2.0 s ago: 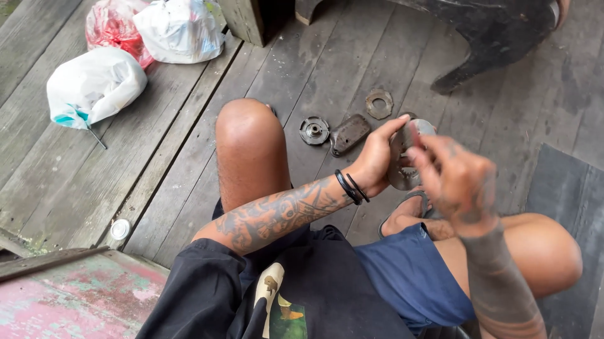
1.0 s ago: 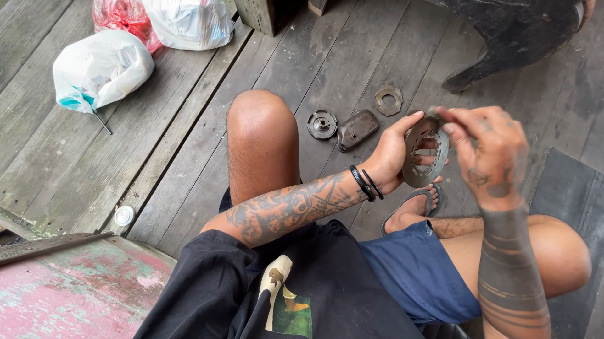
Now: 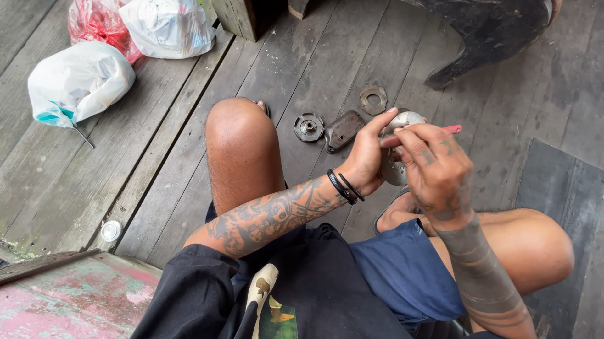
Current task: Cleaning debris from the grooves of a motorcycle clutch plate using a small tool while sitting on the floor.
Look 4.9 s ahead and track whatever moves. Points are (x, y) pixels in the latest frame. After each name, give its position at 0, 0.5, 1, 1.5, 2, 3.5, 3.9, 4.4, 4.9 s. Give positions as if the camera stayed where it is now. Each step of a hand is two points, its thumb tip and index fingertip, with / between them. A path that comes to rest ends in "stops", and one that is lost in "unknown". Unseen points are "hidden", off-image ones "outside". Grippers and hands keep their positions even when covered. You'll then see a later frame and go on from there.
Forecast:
red toothbrush: (422, 136) (447, 121) (477, 102) (459, 112) (436, 126) (434, 134) (438, 135) (440, 125) (412, 148)
left hand: (394, 107)/(408, 123) (397, 111)/(416, 123) (401, 110)/(427, 123) (395, 112)/(419, 122) (394, 115)/(411, 124) (391, 114)/(409, 127) (392, 114)/(409, 132) (394, 112)/(413, 130) (391, 112)/(408, 134)
right hand: (404, 140)/(400, 127) (423, 134)/(420, 118) (449, 116)/(449, 101) (432, 129)/(429, 110) (416, 142)/(410, 127) (412, 141)/(410, 125) (418, 140)/(416, 126) (432, 132)/(432, 120) (413, 146)/(410, 134)

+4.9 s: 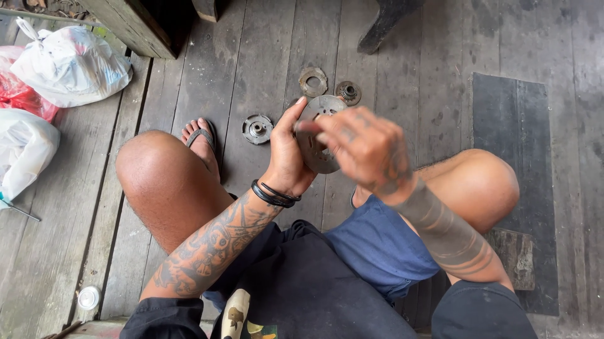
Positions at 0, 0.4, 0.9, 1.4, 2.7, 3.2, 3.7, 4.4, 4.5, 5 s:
red toothbrush: (326, 129) (324, 133) (336, 116) (345, 98) (324, 133) (343, 101) (326, 129) (330, 123) (327, 129) (348, 102)
right hand: (326, 127)/(320, 115) (324, 129)/(320, 118) (330, 122)/(327, 112) (341, 108)/(342, 99) (323, 132)/(323, 122) (339, 111)/(340, 104) (325, 127)/(325, 119) (331, 124)/(331, 116) (328, 131)/(327, 123) (343, 111)/(344, 103)

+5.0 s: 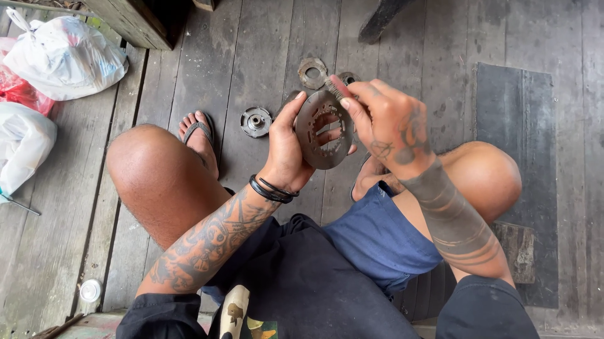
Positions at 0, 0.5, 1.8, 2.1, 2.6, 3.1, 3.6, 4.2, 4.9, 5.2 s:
red toothbrush: (347, 95) (329, 118) (341, 100) (326, 120) (344, 96) (325, 124) (320, 135) (341, 103) (348, 98) (334, 115)
right hand: (342, 104)/(343, 96) (330, 119)/(331, 111) (336, 110)/(337, 102) (326, 125)/(325, 117) (338, 108)/(341, 100) (322, 126)/(324, 119) (319, 134)/(321, 127) (337, 114)/(340, 107) (340, 110)/(344, 104) (333, 122)/(334, 116)

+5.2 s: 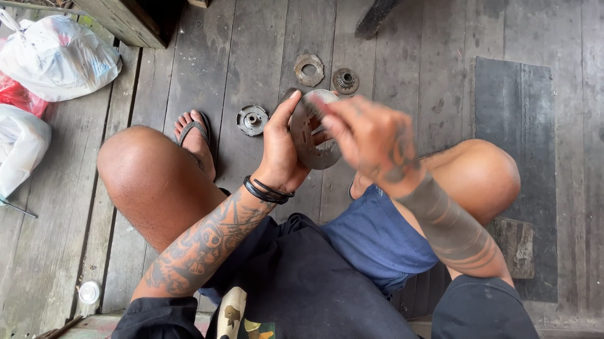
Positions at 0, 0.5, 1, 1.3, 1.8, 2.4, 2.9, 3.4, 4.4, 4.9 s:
red toothbrush: (328, 112) (338, 100) (312, 139) (326, 111) (308, 144) (339, 93) (321, 118) (309, 140) (332, 98) (312, 136)
right hand: (327, 120)/(328, 114) (334, 110)/(336, 104) (316, 136)/(313, 129) (327, 121)/(325, 112) (310, 143)/(308, 133) (330, 105)/(332, 95) (315, 123)/(317, 112) (310, 137)/(309, 129) (330, 109)/(328, 100) (316, 133)/(312, 122)

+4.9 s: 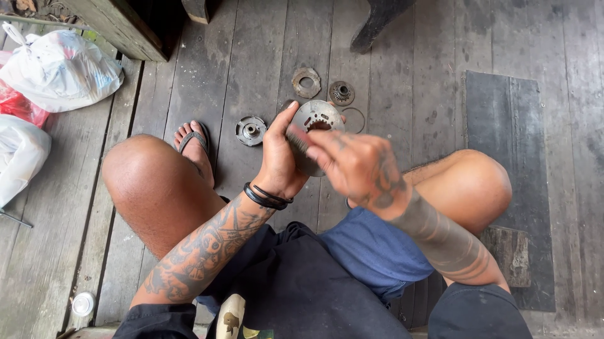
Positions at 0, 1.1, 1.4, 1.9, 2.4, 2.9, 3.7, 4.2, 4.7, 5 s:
red toothbrush: (312, 144) (323, 130) (337, 106) (316, 135) (327, 120) (337, 106) (329, 117) (310, 149) (331, 120) (313, 147)
right hand: (316, 142)/(312, 131) (320, 134)/(316, 123) (334, 120)/(331, 108) (316, 133)/(315, 124) (328, 127)/(324, 120) (335, 115)/(330, 108) (327, 126)/(322, 116) (314, 147)/(310, 136) (329, 128)/(325, 119) (316, 147)/(312, 137)

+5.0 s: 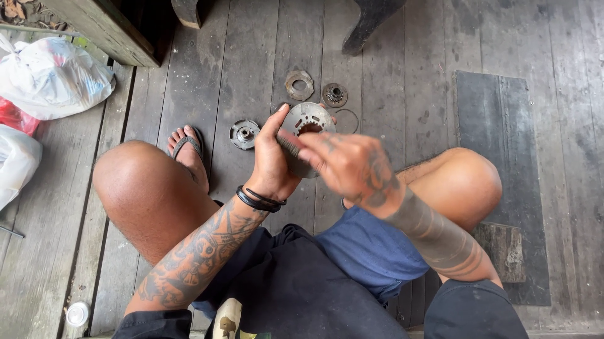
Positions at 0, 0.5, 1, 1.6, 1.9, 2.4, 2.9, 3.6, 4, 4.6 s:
red toothbrush: (303, 147) (319, 116) (316, 119) (318, 119) (305, 143) (325, 108) (308, 132) (313, 122) (308, 131) (323, 109)
right hand: (306, 147)/(301, 137) (317, 127)/(315, 115) (315, 129)/(313, 115) (317, 128)/(315, 117) (307, 145)/(304, 133) (320, 119)/(317, 107) (308, 135)/(306, 123) (310, 130)/(309, 118) (309, 135)/(308, 125) (318, 123)/(317, 113)

